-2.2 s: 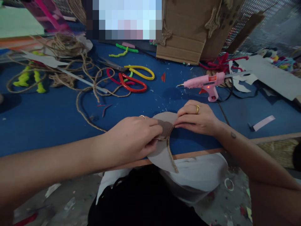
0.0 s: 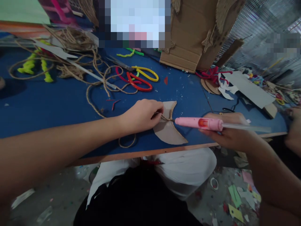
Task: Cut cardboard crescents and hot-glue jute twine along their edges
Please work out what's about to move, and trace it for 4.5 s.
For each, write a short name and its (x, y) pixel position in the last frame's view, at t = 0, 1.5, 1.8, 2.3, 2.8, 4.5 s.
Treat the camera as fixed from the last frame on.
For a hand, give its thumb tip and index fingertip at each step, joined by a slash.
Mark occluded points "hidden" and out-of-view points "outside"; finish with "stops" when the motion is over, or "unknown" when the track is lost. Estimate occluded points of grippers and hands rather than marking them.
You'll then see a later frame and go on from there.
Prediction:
pink hot glue gun: (201, 124) (196, 121) (198, 122) (199, 124) (205, 130) (227, 113)
right hand: (202, 129)/(206, 129) (199, 129)/(206, 128) (200, 131)/(207, 129) (202, 132)/(210, 131) (208, 138)/(212, 137) (215, 122)/(213, 118)

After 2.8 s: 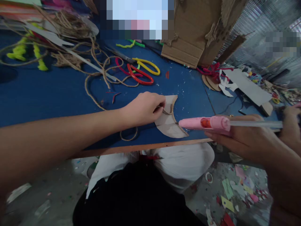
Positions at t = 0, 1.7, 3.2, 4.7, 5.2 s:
cardboard crescent: (165, 121) (165, 121) (164, 107) (161, 108) (161, 108)
pink hot glue gun: (207, 124) (230, 107) (206, 85) stops
jute twine strand: (92, 99) (92, 98) (105, 102) (111, 101) (110, 102)
left hand: (160, 109)/(161, 110) (160, 108)/(161, 110) (163, 122)/(163, 123) (163, 130)/(165, 127) (163, 130)/(164, 128)
right hand: (210, 131)/(213, 131) (217, 116)/(215, 113) (176, 111)/(177, 106) (173, 116)/(168, 116) (172, 121)/(169, 120)

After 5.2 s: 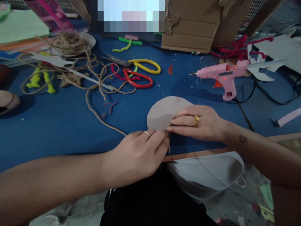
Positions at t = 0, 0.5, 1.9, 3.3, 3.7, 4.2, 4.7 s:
cardboard crescent: (162, 115) (162, 115) (161, 115) (161, 115) (161, 115) (162, 113) (163, 101)
jute twine strand: (99, 119) (99, 119) (98, 120) (98, 120) (97, 119) (95, 118) (92, 114)
left hand: (164, 143)/(167, 139) (162, 144)/(166, 140) (162, 144)/(165, 140) (162, 144)/(167, 139) (163, 144)/(166, 141) (160, 144)/(167, 139) (156, 133)/(163, 128)
right hand: (177, 129)/(172, 129) (177, 132)/(174, 131) (179, 133)/(172, 130) (182, 122)/(175, 120) (179, 128)/(171, 127) (180, 119)/(181, 107) (181, 105)/(186, 103)

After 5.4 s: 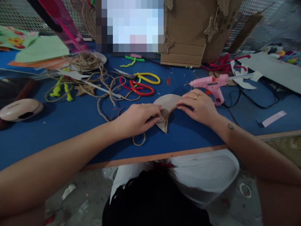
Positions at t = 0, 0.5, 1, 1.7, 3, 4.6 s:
pink hot glue gun: (211, 84) (211, 84) (216, 93) (228, 114) hidden (199, 126)
left hand: (159, 119)/(159, 120) (159, 115)/(161, 115) (164, 125)/(163, 123) (164, 120)/(162, 120) (162, 115)/(163, 118) (162, 115)/(163, 118)
right hand: (179, 106)/(177, 105) (208, 110)/(212, 112) unknown

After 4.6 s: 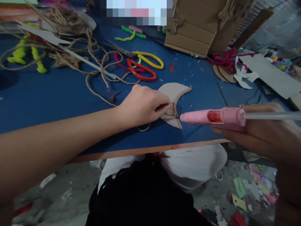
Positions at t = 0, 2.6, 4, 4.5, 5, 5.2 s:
pink hot glue gun: (215, 118) hidden (218, 70) stops
jute twine strand: (95, 94) (96, 94) (101, 94) (105, 95) (109, 98) (109, 98)
left hand: (166, 104)/(165, 108) (165, 103)/(165, 108) (168, 120)/(166, 121) (167, 129)/(168, 126) (168, 135)/(171, 127) (167, 134)/(170, 128)

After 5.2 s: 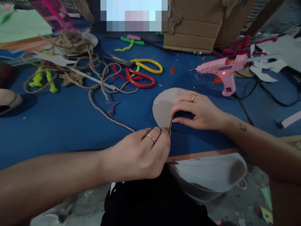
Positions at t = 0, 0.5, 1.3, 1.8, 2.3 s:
right hand: (174, 120)/(172, 116) (175, 119)/(171, 120) (174, 126)/(171, 125) (174, 126)/(170, 128) (175, 125)/(171, 129)

